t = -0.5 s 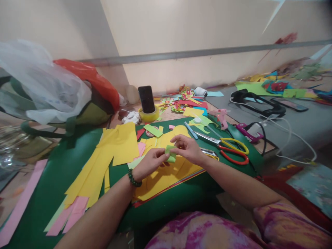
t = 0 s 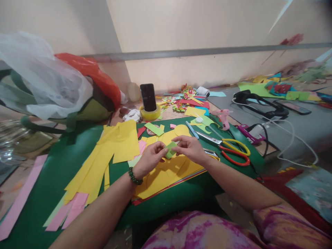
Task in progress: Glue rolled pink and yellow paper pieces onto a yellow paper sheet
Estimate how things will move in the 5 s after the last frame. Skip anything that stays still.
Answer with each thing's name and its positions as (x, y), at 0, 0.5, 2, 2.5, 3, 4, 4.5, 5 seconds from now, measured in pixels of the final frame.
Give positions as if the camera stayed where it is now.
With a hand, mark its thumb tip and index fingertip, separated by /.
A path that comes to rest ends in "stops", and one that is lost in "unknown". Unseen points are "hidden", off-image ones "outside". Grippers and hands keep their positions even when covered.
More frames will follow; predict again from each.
right hand: (170, 149)/(171, 143) (171, 148)/(171, 140) (172, 148)/(170, 139) (171, 149)/(170, 140) (170, 150)/(171, 139) (172, 147)/(173, 139) (172, 150)/(175, 149) (172, 150)/(176, 149)

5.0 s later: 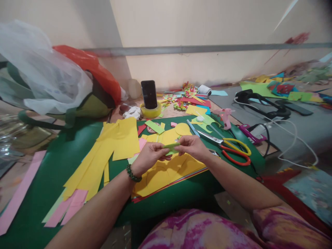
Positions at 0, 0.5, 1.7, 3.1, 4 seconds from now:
left hand: (175, 150)/(170, 154) (169, 148)/(172, 143) (175, 149)/(169, 155) (176, 152)/(170, 157) (178, 152)/(175, 157)
right hand: (173, 148)/(177, 148) (176, 146)/(175, 145) (173, 150)/(176, 147) (176, 154)/(181, 154) (173, 150)/(177, 155)

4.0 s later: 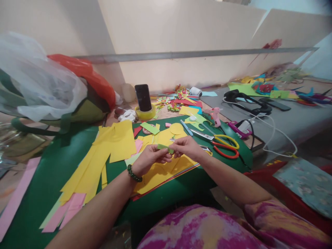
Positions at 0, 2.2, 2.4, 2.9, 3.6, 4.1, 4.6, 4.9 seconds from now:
folded green paper piece: (165, 148) (155, 138) (156, 139) (158, 140) stops
scissors with red and yellow handles: (215, 141) hidden (196, 168) (194, 170) stops
left hand: (172, 149)/(170, 154) (161, 137)/(155, 144) (162, 138)/(157, 146) (165, 142)/(163, 146) stops

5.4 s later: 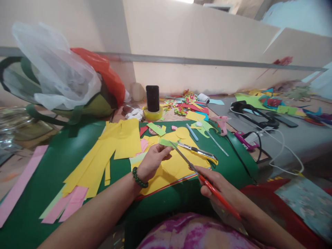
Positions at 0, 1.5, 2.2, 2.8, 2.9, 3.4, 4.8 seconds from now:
folded green paper piece: (168, 143) (164, 143) (177, 155) (177, 153) (176, 153) (176, 155) (166, 143)
scissors with red and yellow handles: (202, 178) (222, 148) (226, 149) (226, 149) (226, 149) (226, 149) (219, 176)
left hand: (176, 147)/(172, 151) (168, 150)/(169, 151) (183, 160)/(167, 161) (183, 153)/(178, 154) (182, 151)/(177, 153) (179, 147)/(174, 154) (172, 140)/(168, 144)
right hand: (198, 187)/(191, 180) (220, 153)/(221, 145) (178, 151)/(174, 149) (176, 149)/(175, 150) (176, 149)/(174, 149) (177, 151)/(173, 144) (242, 183)/(201, 172)

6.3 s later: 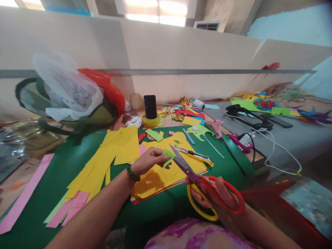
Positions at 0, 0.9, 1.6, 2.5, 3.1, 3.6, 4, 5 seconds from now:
folded green paper piece: (168, 157) (158, 145) (166, 150) (167, 143) (165, 150) stops
scissors with red and yellow handles: (200, 183) (219, 148) stops
left hand: (172, 156)/(169, 164) (163, 145)/(160, 147) (172, 156)/(165, 161) (167, 148)/(165, 147) (170, 149)/(164, 151) (169, 149)/(161, 153) (170, 149)/(164, 155) (170, 150)/(167, 155)
right hand: (218, 177)/(188, 187) (220, 151)/(218, 144) (166, 153)/(163, 146) (169, 142)/(170, 140) (166, 152)/(165, 150) (165, 152)/(167, 145) (163, 152)/(167, 146) (166, 153)/(169, 146)

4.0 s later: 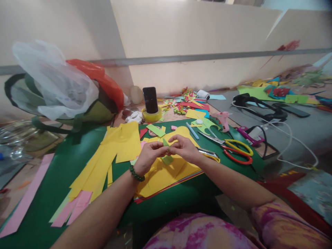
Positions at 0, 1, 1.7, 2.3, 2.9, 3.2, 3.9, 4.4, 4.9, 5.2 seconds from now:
scissors with red and yellow handles: (228, 147) (228, 147) (228, 147) (239, 145) (211, 176) (204, 176) (203, 174) (204, 176) stops
right hand: (166, 150)/(170, 143) (169, 150)/(172, 142) (200, 145)/(198, 142) (245, 151)/(240, 140) (203, 199)/(196, 162) (197, 203)/(191, 164) (196, 198)/(193, 165) (195, 196)/(193, 165) (196, 187)/(196, 166) (197, 188)/(197, 166)

